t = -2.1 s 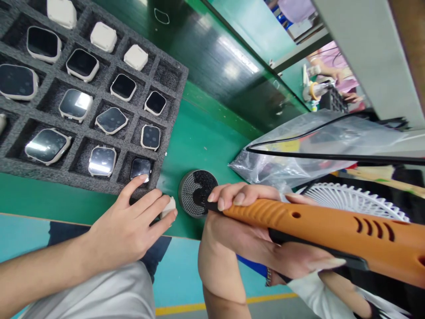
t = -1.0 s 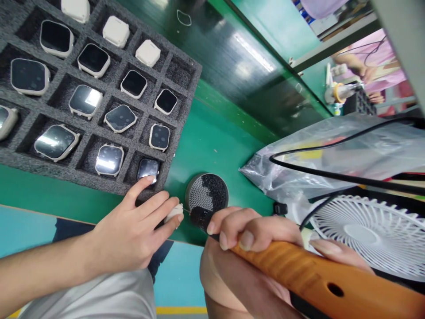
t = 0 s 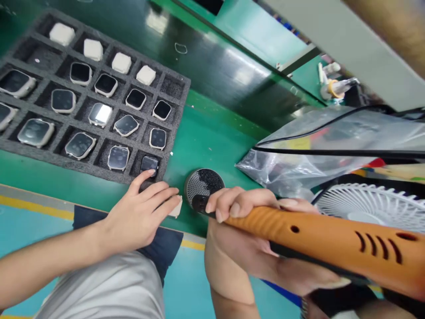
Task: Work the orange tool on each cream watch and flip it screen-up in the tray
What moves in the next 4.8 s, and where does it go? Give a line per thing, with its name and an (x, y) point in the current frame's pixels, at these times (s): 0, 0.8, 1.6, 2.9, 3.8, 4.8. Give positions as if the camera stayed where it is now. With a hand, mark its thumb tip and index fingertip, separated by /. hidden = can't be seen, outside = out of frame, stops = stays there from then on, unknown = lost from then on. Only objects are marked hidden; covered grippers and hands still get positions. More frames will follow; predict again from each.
orange electric screwdriver: (312, 236) (289, 231) (400, 232) (346, 233) hidden (271, 227)
cream smartwatch body: (176, 206) (19, 34) (53, 58) stops
cream smartwatch body: (62, 35) (62, 35) hidden (177, 205) stops
left hand: (165, 212)/(180, 201) (57, 58)/(58, 52) unknown
right hand: (375, 282)/(279, 200) (340, 284)/(278, 205) (321, 227)/(346, 206) (345, 261)/(316, 197) unknown

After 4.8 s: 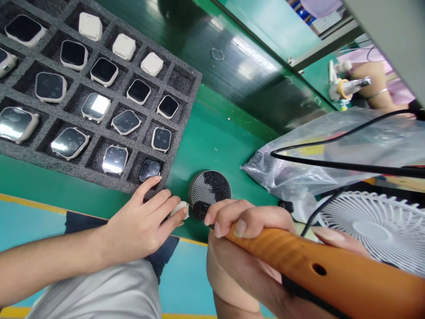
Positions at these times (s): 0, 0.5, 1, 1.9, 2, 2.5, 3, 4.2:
orange electric screwdriver: (312, 268) (304, 267) (314, 277) (352, 240) (353, 243) (345, 271) (321, 257) (355, 237)

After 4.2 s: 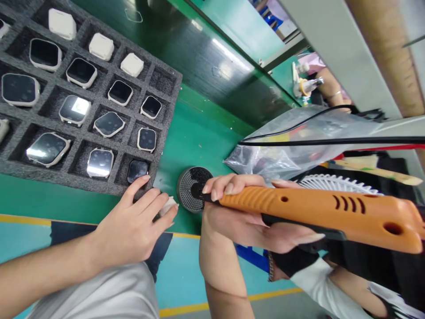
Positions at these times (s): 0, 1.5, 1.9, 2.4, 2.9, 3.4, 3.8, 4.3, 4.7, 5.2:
orange electric screwdriver: (305, 211) (281, 237) (269, 238) (291, 235) (302, 214) (297, 236) (280, 239) (269, 238) (268, 239) (279, 239)
cream smartwatch body: (168, 206) (167, 206) (166, 204) (165, 206) (165, 203) (168, 206) (167, 205) (166, 204) (166, 205) (168, 246)
left hand: (163, 221)/(176, 206) (162, 219)/(174, 209) (164, 217)/(174, 208) (161, 217)/(174, 204) (156, 219)/(175, 207) (159, 225)/(174, 210) (161, 224)/(174, 210) (162, 223)/(174, 211) (163, 223)/(174, 210) (169, 223)/(185, 215)
right hand: (326, 239)/(280, 184) (326, 279)/(268, 209) (315, 283)/(261, 213) (333, 270)/(267, 202) (320, 240)/(274, 186) (368, 279)/(291, 206) (338, 285)/(271, 212) (324, 281)/(263, 211) (306, 280)/(250, 212) unknown

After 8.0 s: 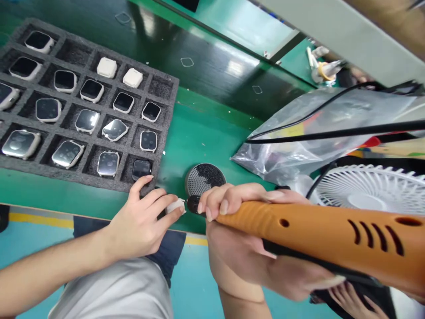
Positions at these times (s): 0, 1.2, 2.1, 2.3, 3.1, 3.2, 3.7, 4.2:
orange electric screwdriver: (309, 236) (265, 225) (322, 205) (318, 202) (288, 225) (283, 222) (271, 224) (284, 223)
left hand: (168, 218)/(182, 210) (174, 216)/(180, 211) (159, 219)/(184, 206) (161, 217)/(183, 208) (169, 223)/(183, 210) (170, 222)/(182, 210) (173, 220)/(181, 210) (171, 219)/(182, 208)
right hand: (338, 265)/(270, 200) (293, 257)/(249, 200) (345, 228)/(293, 181) (330, 222)/(284, 180) (334, 259)/(266, 199) (326, 254)/(263, 196) (304, 255)/(250, 195) (341, 271)/(250, 196)

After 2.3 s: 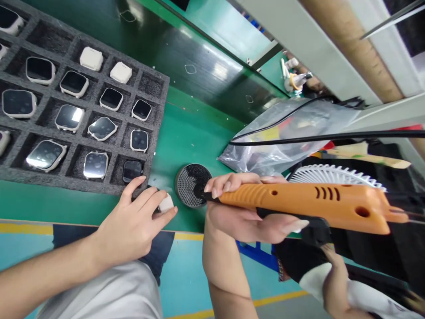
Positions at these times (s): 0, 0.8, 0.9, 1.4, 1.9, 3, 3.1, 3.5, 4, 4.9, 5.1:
orange electric screwdriver: (294, 201) (274, 225) (270, 222) (260, 224) (270, 222) (291, 226) (283, 226) (265, 222) (254, 227) (291, 198) (292, 197)
left hand: (153, 218)/(174, 207) (161, 223)/(174, 210) (161, 222)/(173, 209) (165, 220)/(172, 210) (162, 219)/(173, 208) (156, 221)/(173, 208) (156, 222)/(173, 208) (157, 222)/(173, 208) (164, 217)/(171, 208) (155, 214)/(175, 206) (162, 218)/(173, 204)
right hand: (304, 218)/(267, 181) (312, 254)/(255, 202) (305, 251)/(252, 199) (287, 252)/(241, 197) (315, 263)/(241, 198) (336, 253)/(271, 195) (326, 258)/(264, 200) (296, 249)/(245, 198) (283, 255)/(236, 201) (297, 213)/(262, 177) (302, 214)/(265, 177)

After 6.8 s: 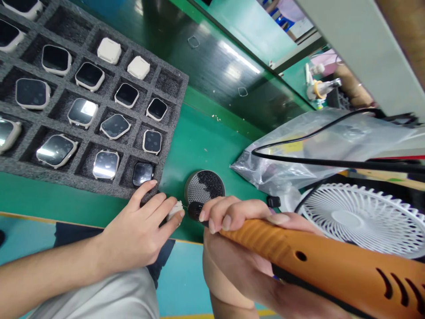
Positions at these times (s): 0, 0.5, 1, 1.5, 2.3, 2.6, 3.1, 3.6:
orange electric screwdriver: (311, 261) (306, 269) (310, 253) (304, 251) (356, 232) (346, 225) (326, 219) (401, 275)
cream smartwatch body: (175, 210) (175, 211) (179, 236) (57, 9) (56, 2) outside stops
cream smartwatch body: (109, 50) (109, 50) (109, 50) (109, 50) (111, 39) (178, 181) (175, 203) (173, 205)
left hand: (167, 226)/(181, 212) (168, 225)/(181, 211) (173, 223)/(188, 212) (88, 42)/(86, 28) (128, 42)/(113, 25) (174, 173)/(177, 167) (172, 213)/(174, 204) (161, 215)/(179, 209)
right hand: outside/(283, 225) (337, 311)/(268, 226) (373, 316)/(290, 221) (334, 307)/(288, 220) (349, 242)/(324, 199) (355, 240)/(305, 197) (326, 235)/(290, 191) unknown

